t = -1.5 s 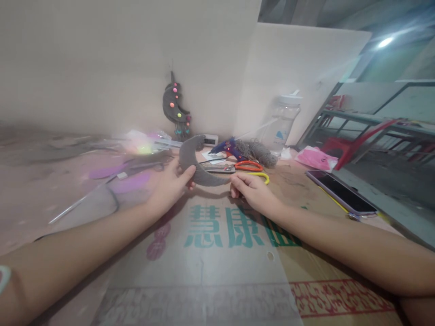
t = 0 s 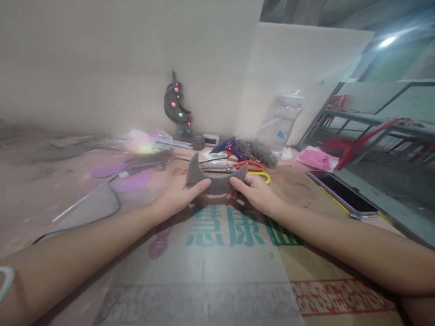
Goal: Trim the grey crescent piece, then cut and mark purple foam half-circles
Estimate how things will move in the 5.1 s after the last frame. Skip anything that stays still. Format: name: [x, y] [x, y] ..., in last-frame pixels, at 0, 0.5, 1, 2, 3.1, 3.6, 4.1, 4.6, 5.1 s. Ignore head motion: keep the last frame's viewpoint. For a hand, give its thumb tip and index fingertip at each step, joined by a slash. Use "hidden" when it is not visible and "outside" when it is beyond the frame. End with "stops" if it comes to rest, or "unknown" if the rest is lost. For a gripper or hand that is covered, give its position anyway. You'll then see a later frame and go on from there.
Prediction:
grey yarn-wrapped crescent: [217, 185] [208, 174] [208, 173] [213, 183] [212, 186] [213, 186] [213, 183] [214, 183] [215, 178]
small metal thread snips: [239, 192] [236, 189] [242, 188] [234, 189] [229, 191] [229, 191] [233, 186] [236, 188] [234, 183]
left hand: [210, 181]/[214, 175] [204, 172]/[195, 189] [205, 172]/[197, 188] [210, 180]/[206, 189] [211, 182]/[207, 192] [212, 182]/[208, 194] [213, 179]/[207, 195] [212, 180]/[206, 197] [209, 179]/[203, 188]
right hand: [227, 178]/[232, 195] [232, 193]/[230, 181] [241, 187]/[241, 191] [234, 191]/[227, 184] [235, 191]/[227, 185] [237, 191]/[227, 187] [237, 189]/[228, 180] [238, 187]/[228, 182] [240, 184]/[232, 178]

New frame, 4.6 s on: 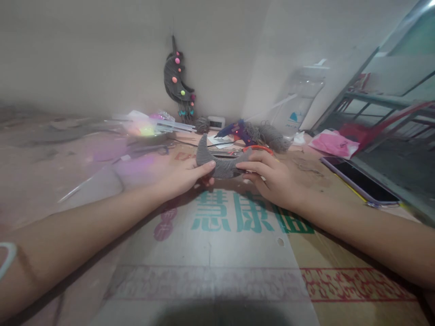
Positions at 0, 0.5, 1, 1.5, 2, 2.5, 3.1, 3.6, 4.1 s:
grey yarn-wrapped crescent: [220, 168] [221, 162] [221, 162] [221, 162] [221, 162] [222, 160] [221, 171] [224, 184] [224, 186]
left hand: [218, 164]/[211, 182] [215, 163]/[209, 173] [214, 164]/[208, 173] [215, 164]/[208, 173] [215, 164]/[208, 174] [214, 162]/[208, 169] [222, 172]/[214, 179] [221, 173]/[211, 185] [221, 174]/[212, 185]
right hand: [247, 173]/[236, 167] [248, 169]/[240, 162] [249, 171]/[240, 166] [247, 172]/[242, 167] [248, 171]/[242, 169] [250, 170]/[245, 163] [248, 177]/[241, 168] [246, 172]/[235, 163] [245, 174]/[234, 166]

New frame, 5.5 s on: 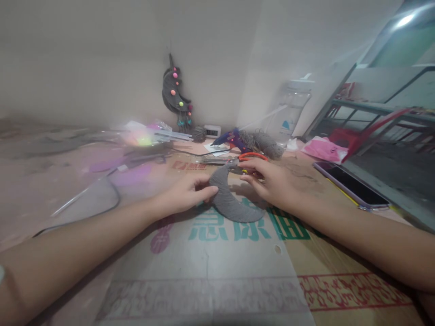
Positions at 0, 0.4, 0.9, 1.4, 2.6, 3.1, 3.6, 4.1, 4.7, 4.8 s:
right hand: [243, 175]/[238, 168] [242, 177]/[238, 170] [242, 176]/[238, 168] [239, 182]/[233, 175] [242, 175]/[240, 168] stops

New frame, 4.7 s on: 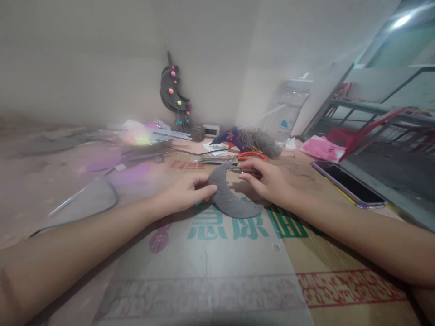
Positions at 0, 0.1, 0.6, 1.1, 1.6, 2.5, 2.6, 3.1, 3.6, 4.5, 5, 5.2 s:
small metal thread snips: [242, 170] [242, 170] [243, 169] [243, 170] [242, 171] [241, 171] [241, 171] [242, 170] [242, 170] [243, 168] [245, 168] [249, 155]
left hand: [218, 189]/[212, 199] [218, 189]/[212, 198] [219, 186]/[210, 197] [218, 188]/[210, 198] [218, 188]/[210, 199] [217, 189]/[210, 199] [218, 189]/[210, 199] [218, 190]/[211, 199] [219, 189]/[211, 199] [218, 187]/[215, 191] [217, 179]/[210, 191] [215, 174]/[210, 187]
right hand: [240, 174]/[238, 169] [240, 174]/[238, 170] [242, 173]/[240, 165] [241, 174]/[240, 168] [241, 175]/[239, 168] [241, 174]/[239, 168] [241, 174]/[239, 168] [240, 175]/[238, 169] [240, 174]/[239, 170] [242, 173]/[238, 166] [241, 173]/[237, 165] [250, 157]/[246, 157]

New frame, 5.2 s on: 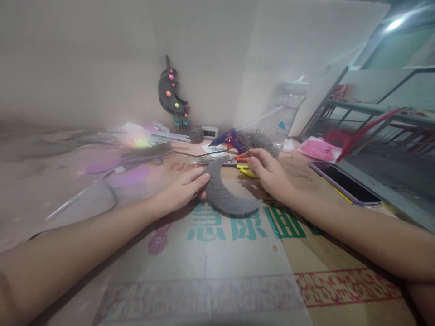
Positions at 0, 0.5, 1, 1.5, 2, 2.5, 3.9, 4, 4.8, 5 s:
grey yarn-wrapped crescent: [219, 195] [218, 184] [215, 168] [210, 164] [220, 172] [222, 173] [220, 171] [219, 172] [215, 180] [215, 181]
small metal thread snips: [247, 156] [245, 156] [252, 150] [229, 186] hidden hidden [233, 195] [238, 189] [238, 179] [237, 179]
left hand: [214, 175]/[209, 188] [207, 168]/[204, 180] [204, 167]/[202, 170] [205, 172]/[205, 173] [209, 174]/[207, 176] [212, 175]/[209, 175] [211, 174]/[209, 175] [211, 174]/[208, 176] [213, 177]/[206, 181] [213, 178]/[206, 181]
right hand: [248, 159]/[244, 158] [245, 158]/[243, 159] [256, 154]/[247, 155] [231, 184]/[228, 194] [231, 181]/[246, 193] [230, 183]/[245, 194] [229, 200]/[222, 191] [230, 195]/[225, 185] [237, 181]/[230, 174] [236, 181]/[229, 175]

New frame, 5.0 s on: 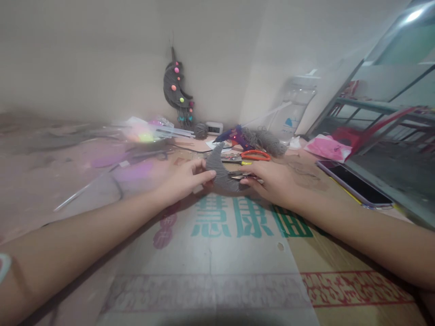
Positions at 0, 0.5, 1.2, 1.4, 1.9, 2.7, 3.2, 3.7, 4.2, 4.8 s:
right hand: [242, 179]/[234, 172] [241, 179]/[235, 173] [241, 179]/[236, 173] [241, 178]/[237, 174] [241, 183]/[235, 177] stops

